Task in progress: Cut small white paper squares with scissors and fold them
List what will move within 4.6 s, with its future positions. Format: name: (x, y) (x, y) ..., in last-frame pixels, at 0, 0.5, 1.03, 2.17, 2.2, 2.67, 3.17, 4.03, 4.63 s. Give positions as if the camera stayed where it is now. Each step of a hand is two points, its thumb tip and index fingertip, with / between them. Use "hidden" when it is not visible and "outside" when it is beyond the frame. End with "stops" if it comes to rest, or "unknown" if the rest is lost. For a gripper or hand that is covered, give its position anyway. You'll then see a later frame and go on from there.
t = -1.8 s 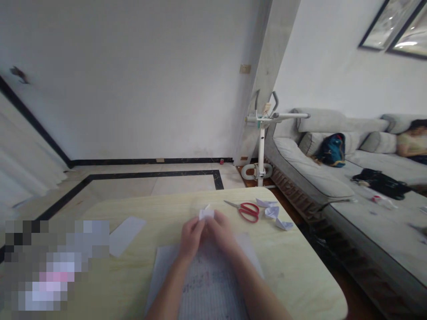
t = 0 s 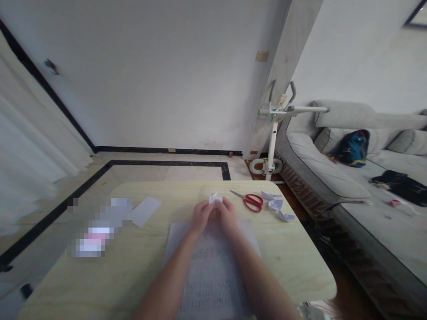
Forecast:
small folded white paper: (216, 199) (219, 200) (229, 200) (259, 211) (259, 212) (261, 205) (319, 230) (316, 258) (273, 248)
right hand: (217, 201)/(216, 206) (221, 198)/(221, 205) (228, 197)/(232, 204) (258, 204)/(253, 214) (258, 204)/(253, 214) (262, 200)/(259, 206) (312, 223)/(292, 216) (320, 255)/(303, 255) (272, 243)/(270, 248)

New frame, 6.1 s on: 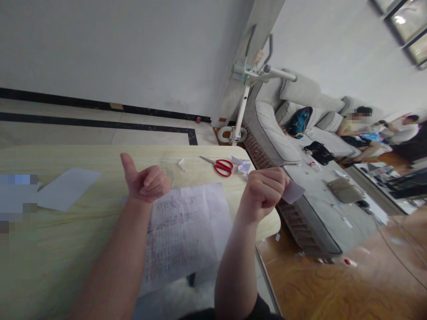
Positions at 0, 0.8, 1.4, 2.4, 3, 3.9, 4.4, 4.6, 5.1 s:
small folded white paper: (292, 192) (228, 175) (195, 167) (192, 169) (186, 165) (186, 163) (181, 162) (179, 159) (181, 163)
left hand: (122, 156)/(143, 185) (120, 155)/(144, 181) (129, 153)/(148, 175) (166, 160)/(170, 167) (185, 166)/(186, 165) (185, 165)/(190, 159) (185, 160)/(184, 159) (180, 157)/(181, 160) (186, 162)/(185, 162)

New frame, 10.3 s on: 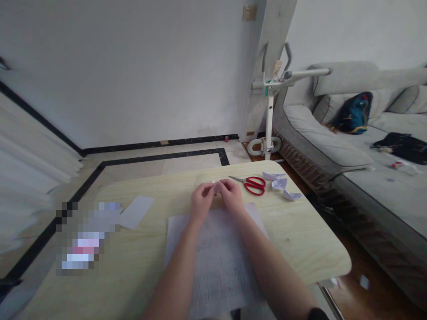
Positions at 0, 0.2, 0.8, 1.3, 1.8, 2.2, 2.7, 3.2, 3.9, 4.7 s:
left hand: (214, 186)/(215, 186) (214, 187)/(216, 185) (214, 185)/(216, 188) (212, 185)/(215, 190) (213, 185)/(215, 188) (213, 185)/(215, 189) (214, 186)/(216, 191) (214, 187)/(215, 193) (215, 187)/(217, 196) (215, 186)/(218, 191)

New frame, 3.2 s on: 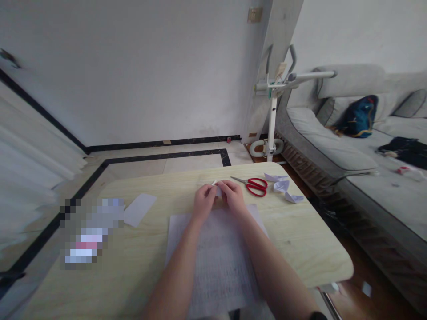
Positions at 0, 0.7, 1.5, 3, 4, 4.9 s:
left hand: (217, 187)/(218, 193) (218, 187)/(219, 196) (218, 186)/(221, 192) (217, 186)/(217, 189) (215, 186)/(216, 194) (215, 183)/(214, 184)
right hand: (219, 183)/(216, 187) (221, 184)/(218, 191) (220, 183)/(221, 185) (223, 182)/(225, 186) (219, 185)/(220, 187) (217, 184)/(222, 191)

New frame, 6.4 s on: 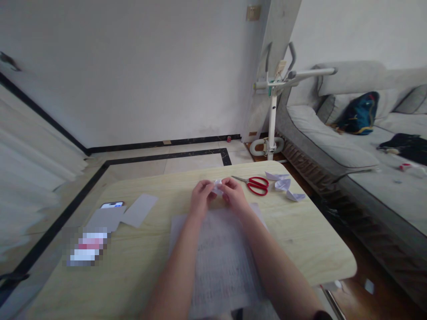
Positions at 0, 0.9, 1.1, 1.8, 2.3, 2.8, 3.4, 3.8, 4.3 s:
left hand: (214, 185)/(212, 185) (218, 186)/(217, 186) (217, 186)/(216, 186) (215, 185)/(215, 185) (217, 186)/(216, 186) (216, 187)/(217, 185) (218, 188)/(220, 188) stops

